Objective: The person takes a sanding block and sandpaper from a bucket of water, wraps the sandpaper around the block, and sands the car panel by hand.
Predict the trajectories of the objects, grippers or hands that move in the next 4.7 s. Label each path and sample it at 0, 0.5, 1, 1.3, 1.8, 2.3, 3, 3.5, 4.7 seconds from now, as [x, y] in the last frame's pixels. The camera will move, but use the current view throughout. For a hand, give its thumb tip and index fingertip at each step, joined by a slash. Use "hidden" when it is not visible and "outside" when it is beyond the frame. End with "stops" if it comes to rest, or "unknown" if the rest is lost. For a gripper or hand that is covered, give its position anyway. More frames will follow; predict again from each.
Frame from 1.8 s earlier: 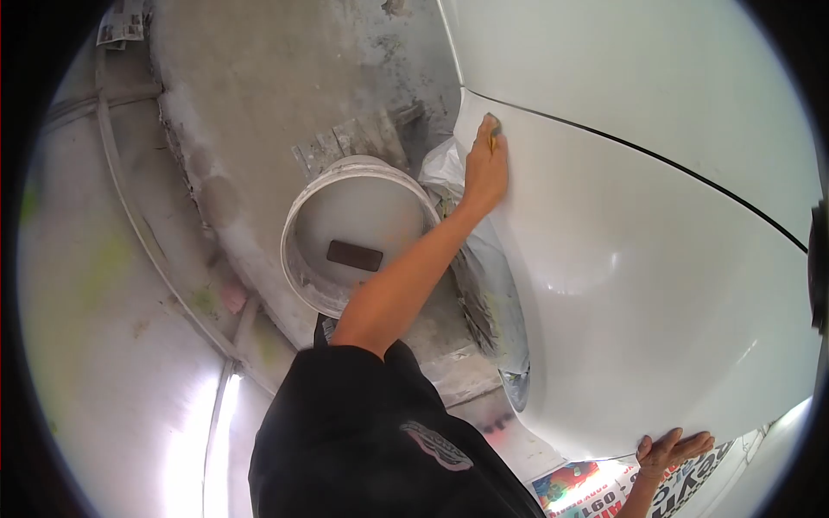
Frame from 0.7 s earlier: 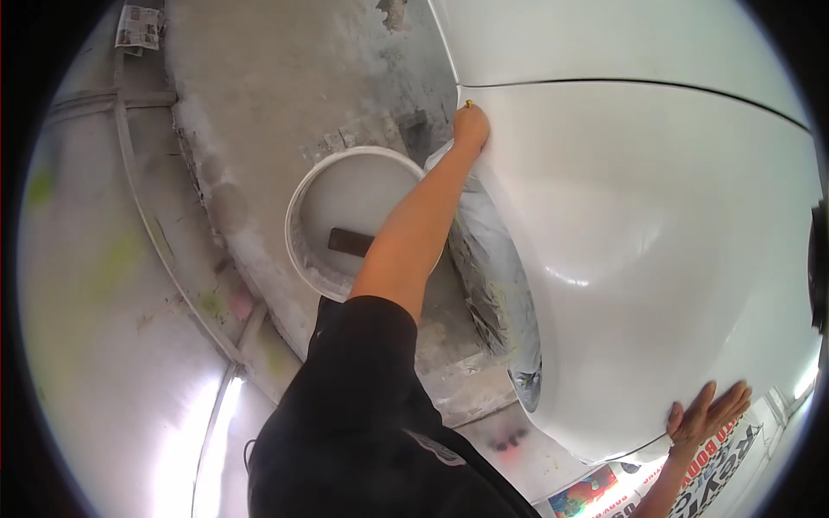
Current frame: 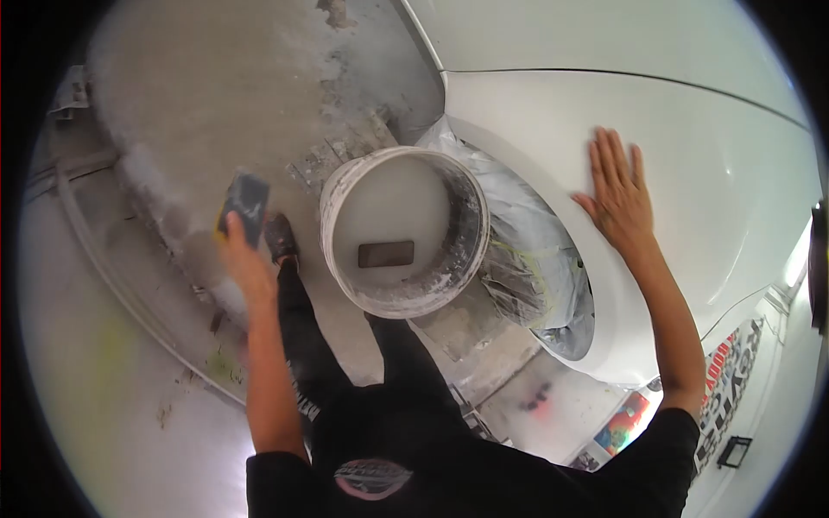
yellow sanding block wrapped in dark sandpaper: [244, 208] [288, 232] [291, 226] [287, 220] [289, 214] [289, 214] [290, 215] [288, 214] [386, 242]
left hand: [230, 214]/[239, 205] [279, 232]/[286, 230] [283, 224]/[289, 224] [278, 219]/[287, 220] [280, 212]/[290, 213] [280, 213]/[291, 213] [282, 214]/[291, 213] [278, 214]/[289, 214] [397, 278]/[395, 243]
right hand: [575, 196]/[595, 141] [475, 135]/[482, 93] [442, 122]/[440, 93] [461, 135]/[458, 100] [444, 117]/[446, 83] [477, 134]/[481, 95] [490, 145]/[494, 104] [496, 157]/[492, 126] [385, 243]/[383, 232]

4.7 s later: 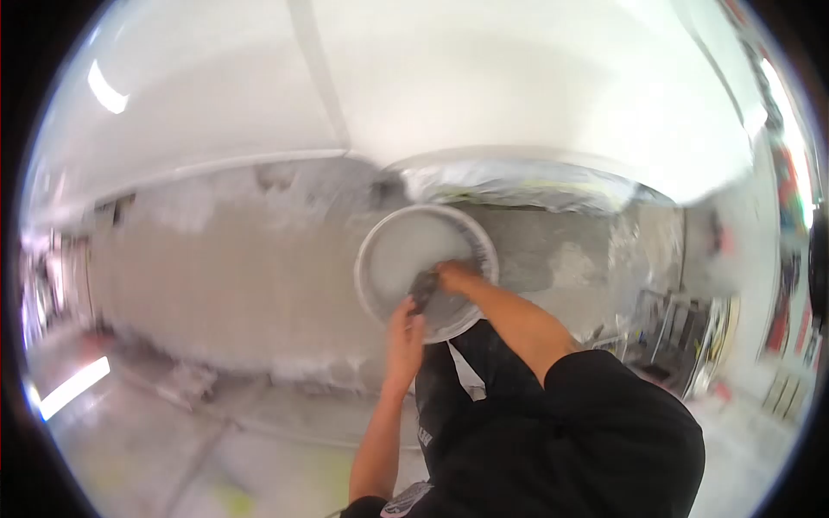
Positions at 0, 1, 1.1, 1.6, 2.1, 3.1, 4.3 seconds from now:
yellow sanding block wrapped in dark sandpaper: [422, 290] [659, 112] [670, 120] [707, 139] [743, 163] [708, 93] [720, 197]
right hand: [438, 280]/[433, 274] [638, 83]/[676, 94] [652, 102]/[683, 106] [685, 122]/[713, 127] [733, 151]/[745, 156] [690, 82]/[712, 75] [722, 185]/[721, 190]

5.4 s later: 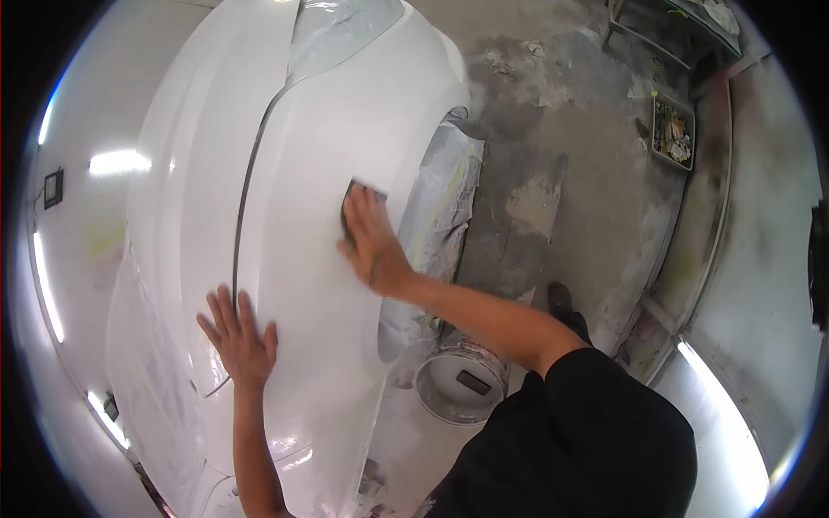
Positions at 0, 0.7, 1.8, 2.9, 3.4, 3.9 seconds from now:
yellow sanding block wrapped in dark sandpaper: [363, 207] [385, 65] [338, 145] [376, 63] [415, 9] [408, 25]
left hand: [266, 322]/[239, 292] [261, 321]/[235, 290] [263, 321]/[237, 292] [263, 314]/[234, 282] [267, 241]/[242, 199] [264, 238]/[239, 198]
right hand: [349, 208]/[363, 170] [358, 90]/[371, 62] [330, 177]/[323, 141] [363, 73]/[372, 50] [408, 13]/[411, 7] [425, 16]/[421, 17]

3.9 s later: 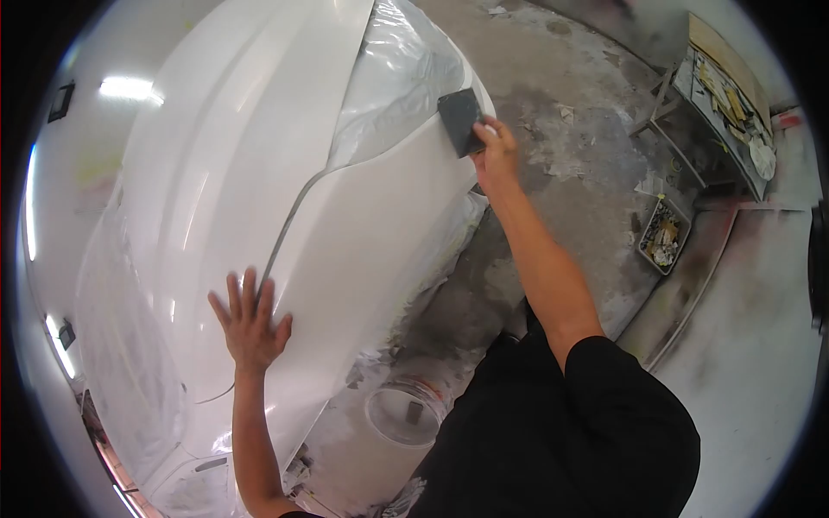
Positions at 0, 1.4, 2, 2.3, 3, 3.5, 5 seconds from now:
yellow sanding block wrapped in dark sandpaper: [461, 122] [456, 123] [466, 112] [469, 111] [464, 121] [420, 162] [425, 154]
right hand: [481, 121]/[477, 114] [447, 104]/[450, 108] [457, 96]/[458, 101] [457, 95]/[457, 99] [448, 104]/[448, 110] [411, 134]/[412, 139] [412, 132]/[414, 136]

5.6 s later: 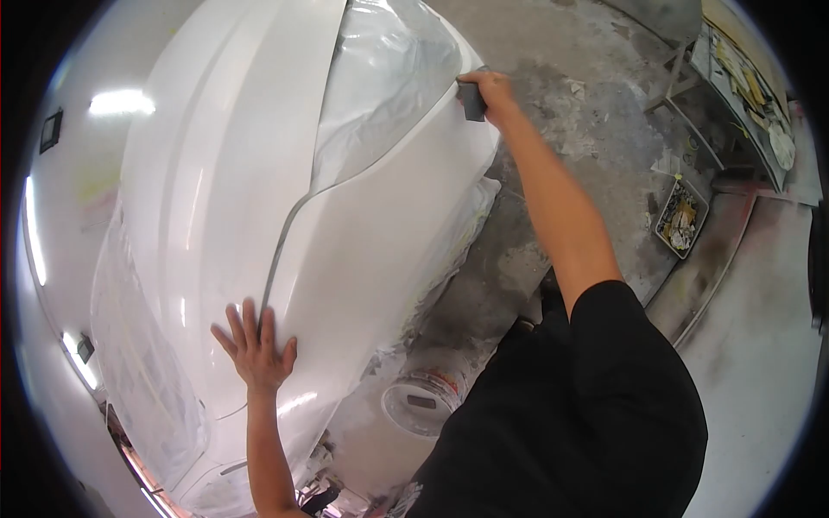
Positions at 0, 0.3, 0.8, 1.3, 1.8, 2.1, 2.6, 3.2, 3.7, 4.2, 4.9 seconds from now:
yellow sanding block wrapped in dark sandpaper: [473, 96] [499, 106] [454, 153] [438, 153] [495, 138] [458, 306] [479, 298] [456, 177] [489, 137] [482, 141] [478, 109]
right hand: [458, 76]/[461, 82] [493, 80]/[497, 90] [432, 163]/[450, 139] [429, 155]/[447, 133] [500, 127]/[490, 132] [456, 292]/[449, 277] [496, 301]/[477, 290] [440, 186]/[456, 163] [478, 137]/[483, 131] [474, 138]/[472, 140] [468, 108]/[470, 104]

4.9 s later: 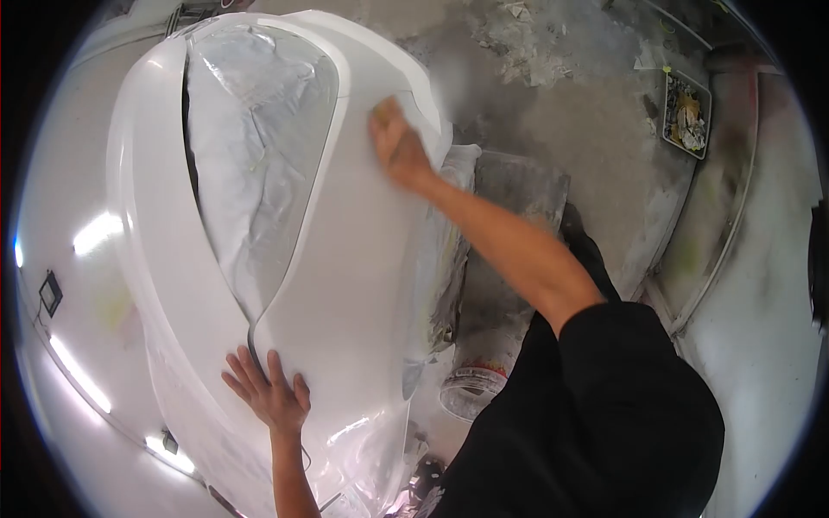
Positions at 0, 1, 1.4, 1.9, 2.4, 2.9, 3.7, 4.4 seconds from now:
yellow sanding block wrapped in dark sandpaper: [385, 118] [351, 133] [370, 118] [362, 118] [402, 107] [396, 124] [390, 150] [436, 153]
right hand: [371, 126]/[376, 114] [363, 153]/[350, 116] [371, 144]/[366, 110] [366, 134]/[368, 103] [385, 109]/[393, 99] [390, 134]/[397, 121] [381, 170]/[395, 140] [424, 156]/[429, 151]

